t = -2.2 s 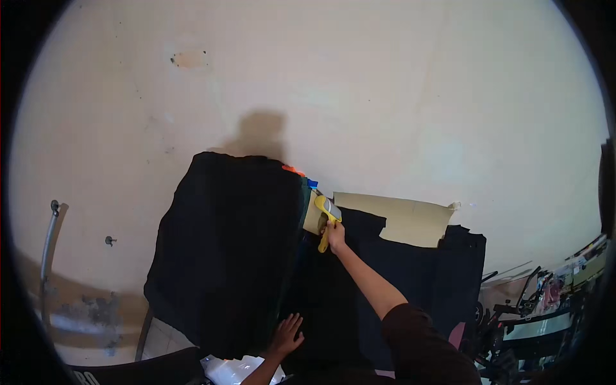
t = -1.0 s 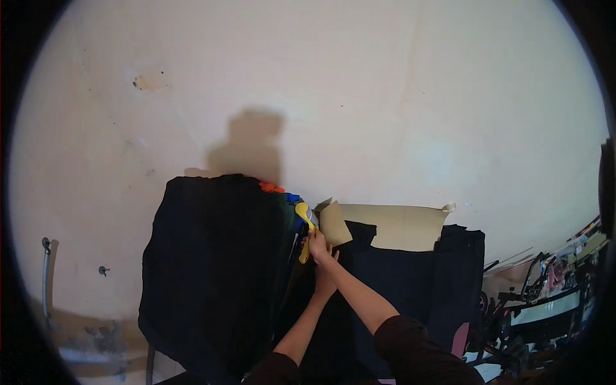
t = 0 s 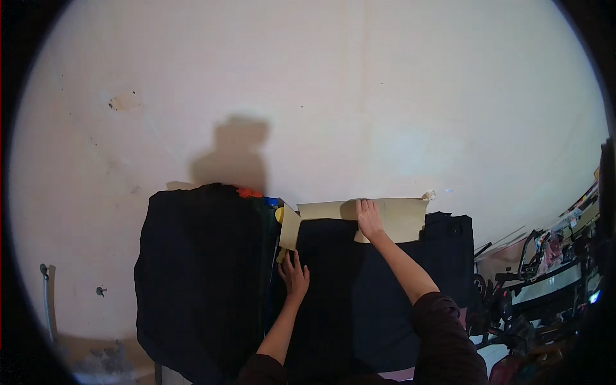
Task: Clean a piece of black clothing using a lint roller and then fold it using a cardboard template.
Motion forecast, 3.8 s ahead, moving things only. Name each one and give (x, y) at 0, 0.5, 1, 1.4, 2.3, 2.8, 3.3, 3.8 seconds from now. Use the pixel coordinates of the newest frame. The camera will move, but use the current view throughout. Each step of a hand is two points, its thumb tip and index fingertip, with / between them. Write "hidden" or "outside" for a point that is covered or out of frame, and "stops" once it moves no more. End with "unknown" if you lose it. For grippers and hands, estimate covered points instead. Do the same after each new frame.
tan cardboard folding template: (358, 216) (357, 217) (350, 193) (392, 219) (310, 330) (320, 326) (324, 337) (330, 332)
left hand: (305, 267)/(293, 251) (299, 266)/(289, 253) (291, 252)/(287, 254) (316, 291)/(303, 277) (275, 338)/(275, 332) (273, 335)/(273, 334) (315, 335)/(302, 319) (298, 325)/(286, 309)
right hand: (360, 210)/(360, 200) (357, 210)/(357, 205) (399, 192)/(395, 183) (465, 226)/(462, 217) (330, 323)/(327, 300) (336, 329)/(334, 309) (353, 346)/(358, 326) (351, 339)/(354, 323)

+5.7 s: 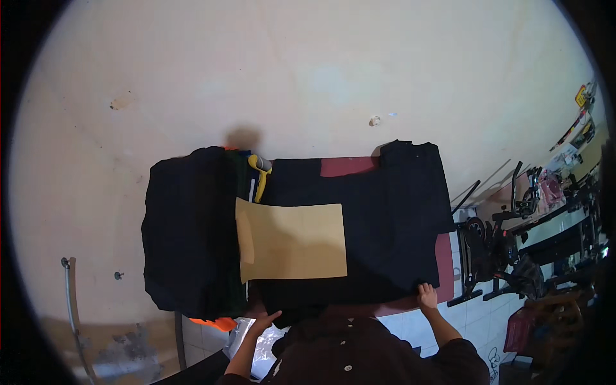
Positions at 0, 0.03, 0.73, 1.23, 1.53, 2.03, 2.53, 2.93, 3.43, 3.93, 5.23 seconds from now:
left hand: (280, 314)/(274, 310) (281, 316)/(276, 312) (262, 244)/(269, 242) (260, 238)/(259, 235) (313, 274)/(306, 257) (287, 276)/(273, 263) (271, 242)/(262, 235) (272, 238)/(269, 239) (287, 252)/(282, 237) (289, 203)/(277, 196) (255, 194)/(256, 188)
right hand: (418, 293)/(418, 288) (419, 293)/(419, 288) (425, 241)/(424, 238) (428, 239)/(431, 232) (400, 257)/(408, 244) (413, 259)/(424, 247) (309, 262)/(312, 264) (325, 240)/(323, 243) (306, 261)/(305, 245) (381, 194)/(379, 182) (429, 189)/(429, 187)

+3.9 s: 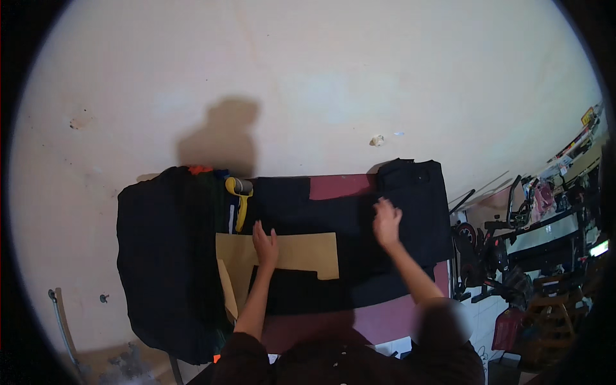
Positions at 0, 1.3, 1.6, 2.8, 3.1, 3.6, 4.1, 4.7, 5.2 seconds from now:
black shirt: (349, 253) (350, 258) (346, 266) stops
left hand: (274, 231)/(260, 221) (236, 224)/(236, 216) (244, 282)/(245, 277) (283, 258)/(275, 241) (288, 263)/(280, 247) (296, 289)/(294, 279) (295, 302)/(293, 293) (270, 303)/(256, 294) (268, 309)/(269, 304)
right hand: (378, 219)/(377, 206) (431, 216)/(431, 214) (427, 250)/(428, 246) (416, 225)/(425, 212) (416, 229)/(426, 216) (428, 243)/(438, 245) (436, 243)/(444, 242) (375, 266)/(375, 260) (307, 306)/(299, 295)

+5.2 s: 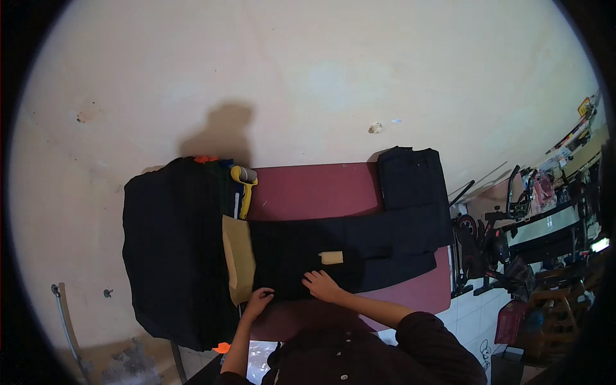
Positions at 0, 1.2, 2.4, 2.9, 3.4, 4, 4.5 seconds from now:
black shirt: (349, 252) (351, 254) (343, 254) (348, 247) (364, 250) (302, 257) (300, 259)
left hand: (273, 295)/(274, 290) (282, 261)/(276, 247) (378, 240)/(381, 225) (427, 216)/(429, 201) (390, 200)/(394, 197) (251, 224)/(254, 223) (260, 233)/(249, 227)
right hand: (312, 292)/(304, 281) (297, 269)/(293, 251) (426, 265)/(434, 264) (427, 267)/(429, 267) (410, 282)/(415, 278) (269, 299)/(270, 292) (263, 303)/(262, 296)

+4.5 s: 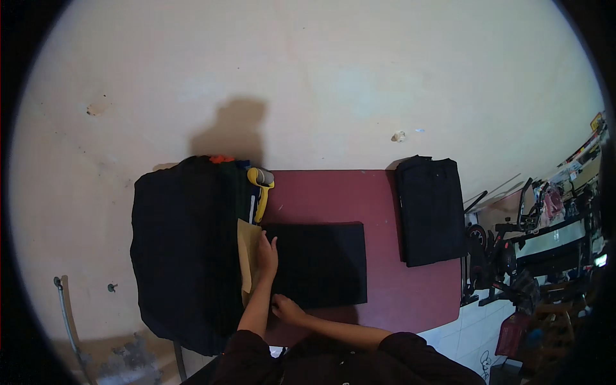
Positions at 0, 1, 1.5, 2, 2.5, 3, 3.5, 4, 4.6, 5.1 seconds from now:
tan cardboard folding template: (247, 255) (247, 255) (247, 255) (247, 255) (262, 263) (255, 274) (247, 275) (206, 277) (320, 196) (321, 178)
black shirt: (316, 265) (317, 265) (317, 265) (317, 264) (318, 262) (324, 266) (337, 265) (343, 264) (342, 269) (342, 269)
left hand: (276, 237)/(266, 230) (292, 255)/(283, 241) (293, 266)/(282, 252) (286, 289)/(275, 276) (256, 284)/(247, 277) (235, 291)/(235, 291) (206, 289)/(206, 290) (138, 308)/(136, 301) (250, 202)/(249, 195) (254, 191)/(255, 190)
right hand: (276, 307)/(274, 301) (340, 249)/(346, 230) (344, 257)/(352, 239) (363, 261)/(369, 259) (360, 259)/(367, 260) (372, 259)/(375, 263) (386, 257)/(389, 260) (391, 258)/(398, 254) (378, 213)/(389, 204) (387, 204)/(386, 203)

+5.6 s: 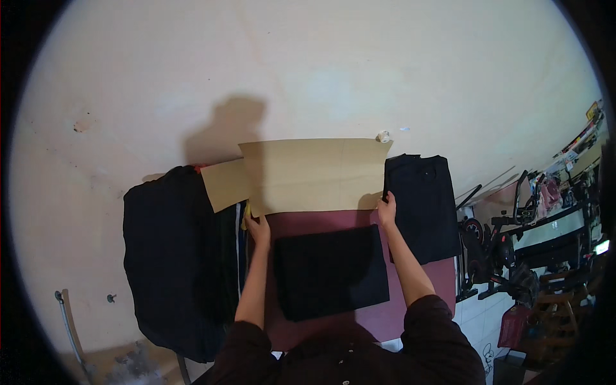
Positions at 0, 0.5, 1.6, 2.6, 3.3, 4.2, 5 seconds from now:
tan cardboard folding template: (310, 176) (314, 192) stops
left hand: (261, 212)/(246, 209) (306, 256)/(296, 240) (301, 267)/(310, 269) (289, 252)/(285, 249) (288, 246)/(280, 239) (312, 307)/(303, 293) (303, 316)/(294, 302)
right hand: (379, 199)/(385, 193) (358, 243)/(365, 225) (357, 258)/(352, 248) (352, 272)/(353, 264) (358, 237)/(365, 226) (354, 303)/(362, 286) (257, 229)/(256, 227)

